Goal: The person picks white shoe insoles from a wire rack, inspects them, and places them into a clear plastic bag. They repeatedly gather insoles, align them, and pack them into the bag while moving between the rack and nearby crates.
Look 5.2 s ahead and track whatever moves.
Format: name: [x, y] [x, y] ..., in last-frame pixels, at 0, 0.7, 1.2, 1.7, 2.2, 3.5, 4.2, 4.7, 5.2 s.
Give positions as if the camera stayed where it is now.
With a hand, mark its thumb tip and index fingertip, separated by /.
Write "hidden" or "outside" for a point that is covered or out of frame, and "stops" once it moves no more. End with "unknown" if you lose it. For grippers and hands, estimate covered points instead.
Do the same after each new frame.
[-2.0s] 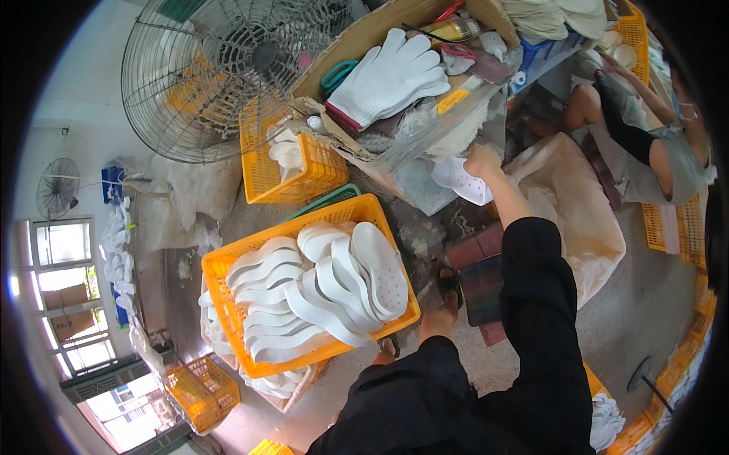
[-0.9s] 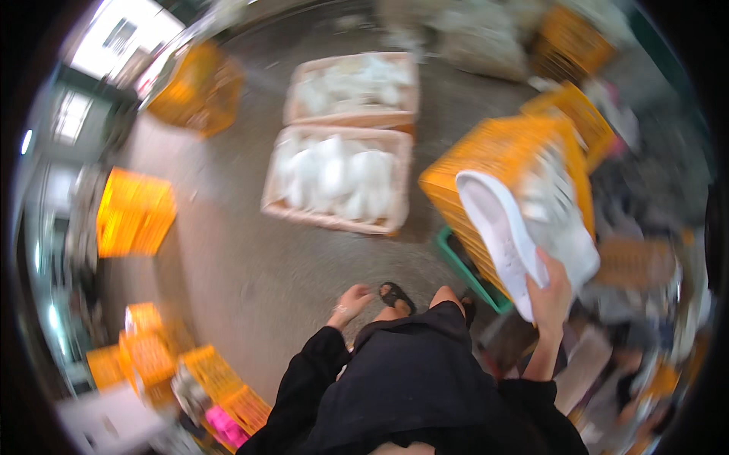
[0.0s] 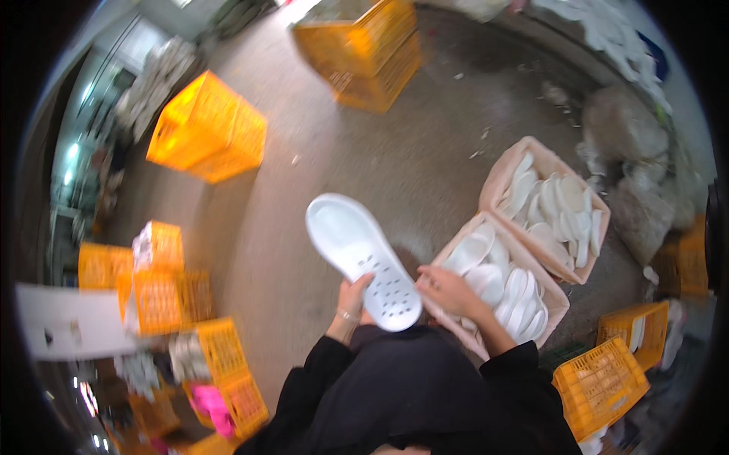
white perforated insole: [363, 260] [490, 119] [515, 42] outside stops
stack of white insoles: hidden hidden hidden [556, 10] [550, 4] [512, 17] outside outside outside
left hand: [371, 274]/[369, 264] [487, 127]/[485, 131] [505, 23]/[508, 26] outside outside/[534, 5] [511, 12]/[507, 21] outside outside outside
right hand: [417, 286]/[422, 271] [502, 133]/[502, 134] [554, 57]/[550, 60] [582, 41]/[587, 45] [568, 6]/[569, 8] [556, 12]/[557, 13] outside outside outside

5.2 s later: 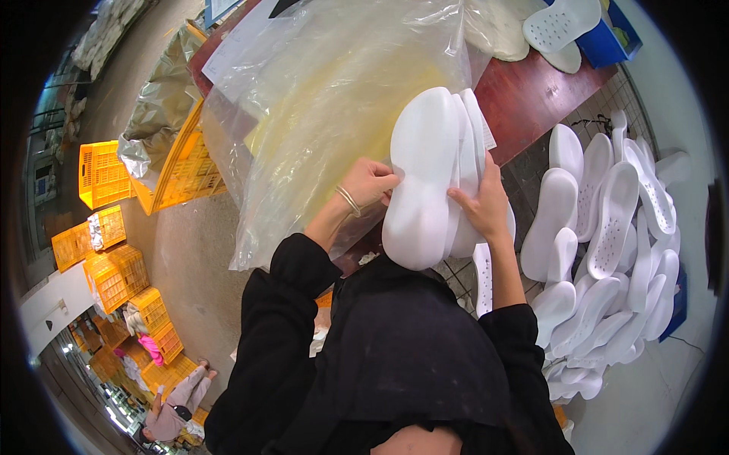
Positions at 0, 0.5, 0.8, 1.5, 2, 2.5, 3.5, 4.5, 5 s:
left hand: [401, 178]/[403, 184] [389, 175]/[393, 181] [389, 177]/[393, 182] [393, 179]/[398, 183] [391, 180]/[396, 181] [398, 188]/[394, 172] stops

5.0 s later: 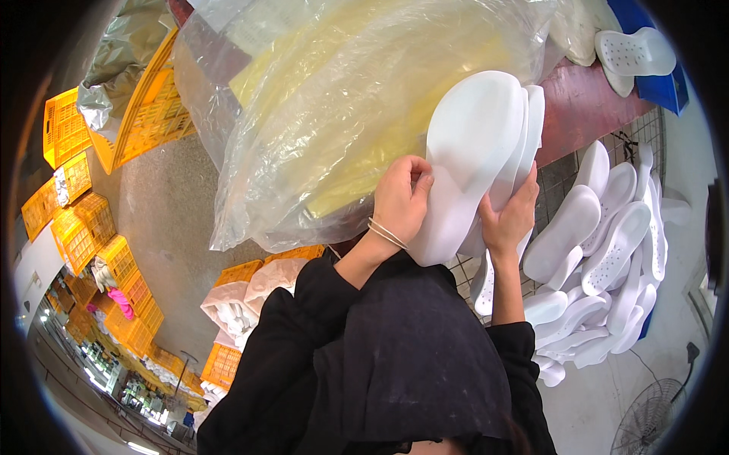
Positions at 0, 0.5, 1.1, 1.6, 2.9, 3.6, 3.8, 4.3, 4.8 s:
stack of white insoles: [474, 165] [475, 165] [469, 166] [471, 161] [468, 160] [466, 161] [468, 162] [462, 158] [456, 157]
left hand: [429, 178]/[427, 167] [428, 180]/[426, 170] [421, 163]/[423, 162] [450, 145]/[445, 118] [445, 110]/[432, 107] [450, 110]/[435, 105] [447, 109]/[439, 109] [440, 113]/[427, 108] [434, 85]/[423, 92]

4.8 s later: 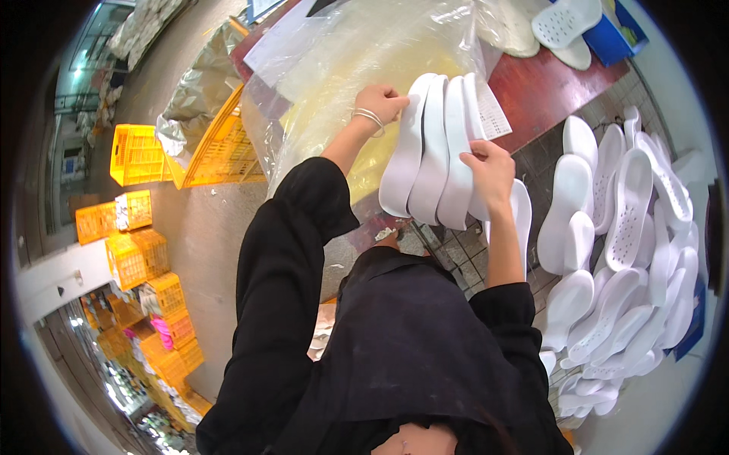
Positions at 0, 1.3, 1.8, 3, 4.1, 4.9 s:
white perforated insole: hidden [157, 325] [170, 369] [211, 427] outside outside
left hand: [401, 100]/[396, 107] [156, 332]/[165, 335] [170, 371]/[179, 376] [215, 431]/[218, 431] outside outside
right hand: [467, 156]/[474, 143] [153, 322]/[154, 321] [167, 371]/[166, 368] [206, 426]/[206, 424] outside outside

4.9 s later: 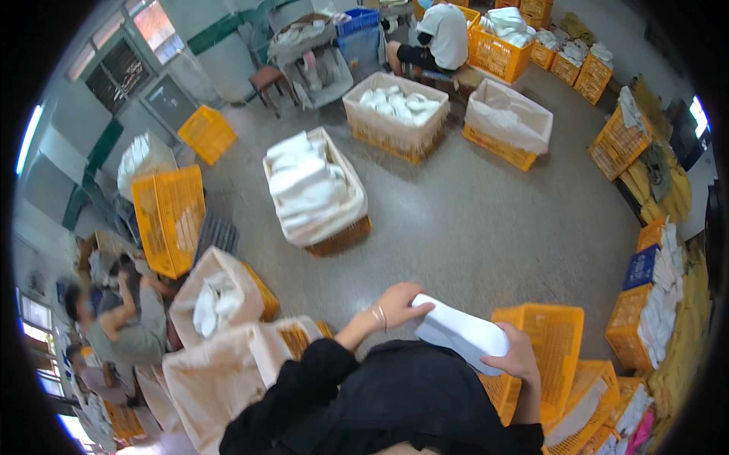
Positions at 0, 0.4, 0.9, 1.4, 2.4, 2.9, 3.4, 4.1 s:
white perforated insole: [460, 332] [376, 181] [357, 76] [332, 67] [332, 66] [312, 112] [428, 274] outside
left hand: [428, 306]/[416, 301] [332, 196]/[331, 199] [305, 115]/[310, 118] [339, 120]/[336, 126] [344, 114]/[338, 121] [351, 126]/[340, 136] [456, 341]/[451, 337] outside
right hand: [479, 358]/[491, 328] [406, 173]/[398, 161] [372, 76]/[374, 74] [333, 68]/[340, 68] [333, 69]/[340, 66] [341, 104]/[328, 102] [416, 217]/[399, 249] outside

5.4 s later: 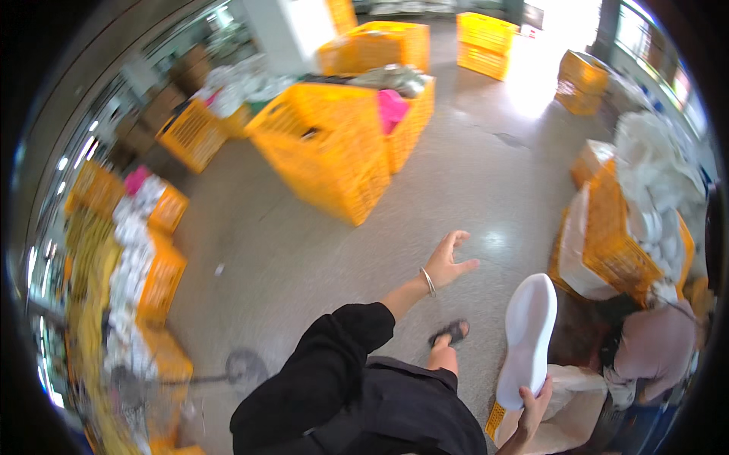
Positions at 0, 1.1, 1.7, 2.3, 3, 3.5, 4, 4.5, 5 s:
white perforated insole: [526, 339] [598, 107] [612, 88] [659, 124] [648, 110] [649, 114] [649, 106] [650, 109] [653, 101]
left hand: [467, 258]/[463, 245] [566, 103]/[564, 106] [578, 106]/[575, 107] [634, 112]/[634, 115] [645, 107]/[636, 101] [641, 104]/[638, 106] [644, 103]/[642, 105] [631, 92]/[628, 87] [653, 121]/[652, 121]
right hand: [519, 391]/[533, 366] [598, 110]/[600, 117] [615, 92]/[618, 96] [656, 123]/[660, 128] [652, 112]/[652, 114] [650, 113]/[648, 115] [650, 108]/[648, 103] [650, 114]/[652, 112] [658, 108]/[659, 107]

